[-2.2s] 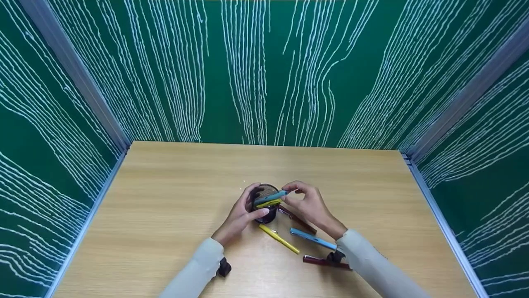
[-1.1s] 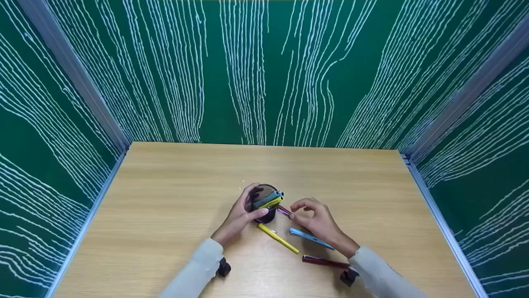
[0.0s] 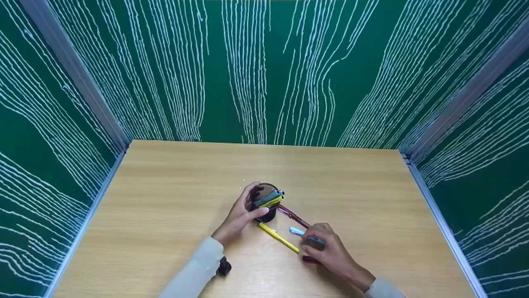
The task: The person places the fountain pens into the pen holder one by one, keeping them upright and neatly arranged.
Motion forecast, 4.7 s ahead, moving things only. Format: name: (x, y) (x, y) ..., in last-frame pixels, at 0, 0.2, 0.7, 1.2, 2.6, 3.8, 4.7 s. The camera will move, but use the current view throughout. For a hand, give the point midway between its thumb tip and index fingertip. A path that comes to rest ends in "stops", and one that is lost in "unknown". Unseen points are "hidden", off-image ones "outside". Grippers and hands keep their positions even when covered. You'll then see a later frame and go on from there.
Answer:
dark red fountain pen: (311, 260) (311, 260) (305, 258) (314, 255) (315, 246) (314, 243) (312, 216)
right hand: (312, 242) (314, 245) (316, 251) (317, 255) (320, 246) (323, 230) (324, 206)

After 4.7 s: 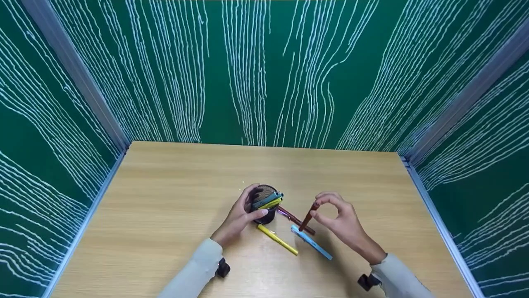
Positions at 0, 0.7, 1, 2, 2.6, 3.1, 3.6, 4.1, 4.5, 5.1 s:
dark red fountain pen: (308, 217) (306, 199) (304, 191) (290, 175) (278, 183) (272, 190) (267, 195) stops
right hand: (323, 208) (324, 189) (323, 180) (310, 165) (296, 173) (288, 182) (289, 183) (297, 191) (299, 201) (299, 211)

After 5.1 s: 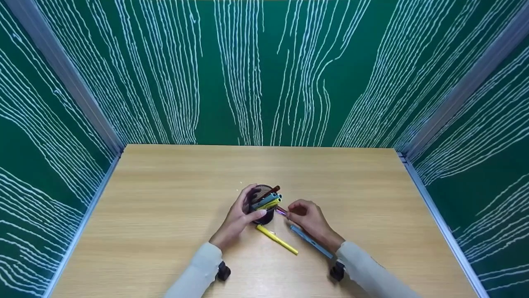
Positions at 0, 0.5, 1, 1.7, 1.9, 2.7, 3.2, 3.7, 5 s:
dark red fountain pen: (283, 211) (283, 211) (290, 210) (287, 209) (287, 209) (304, 197) (311, 192) (318, 189) (310, 189)
right hand: (298, 210) (295, 214) (295, 214) (296, 215) (297, 215) (313, 201) (321, 194) (325, 189) (319, 184)

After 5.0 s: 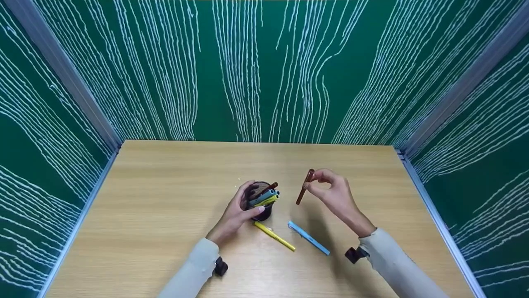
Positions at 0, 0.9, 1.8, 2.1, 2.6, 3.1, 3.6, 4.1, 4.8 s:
dark red fountain pen: (305, 187) (289, 174) (278, 178) (274, 183) (272, 185) (269, 188) (269, 188) (263, 194) (263, 194)
right hand: (317, 181) (302, 168) (291, 173) (291, 176) (288, 179) (287, 182) (287, 183) (293, 187) (298, 206)

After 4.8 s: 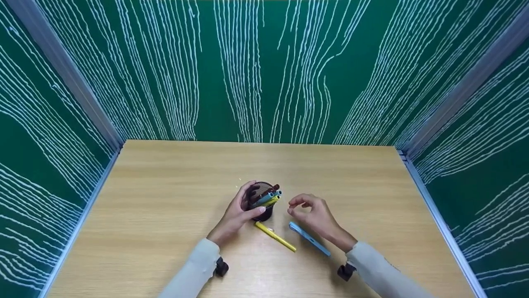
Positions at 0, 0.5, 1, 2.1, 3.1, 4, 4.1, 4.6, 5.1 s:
light blue fountain pen: (309, 238) (309, 238) (309, 238) (302, 232) (304, 234) (311, 220) (313, 217) (317, 206) (318, 200)
right hand: (299, 207) (304, 215) (311, 223) (312, 232) (310, 232) (318, 219) (320, 216) (323, 203) (324, 192)

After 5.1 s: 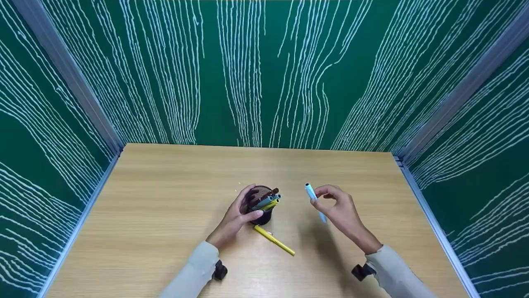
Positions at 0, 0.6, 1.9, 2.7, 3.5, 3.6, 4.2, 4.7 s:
light blue fountain pen: (317, 204) (309, 195) (300, 178) (290, 174) (282, 179) (281, 180) (275, 183) (261, 193)
right hand: (322, 196) (321, 189) (313, 172) (304, 168) (297, 174) (296, 175) (290, 177) (295, 180)

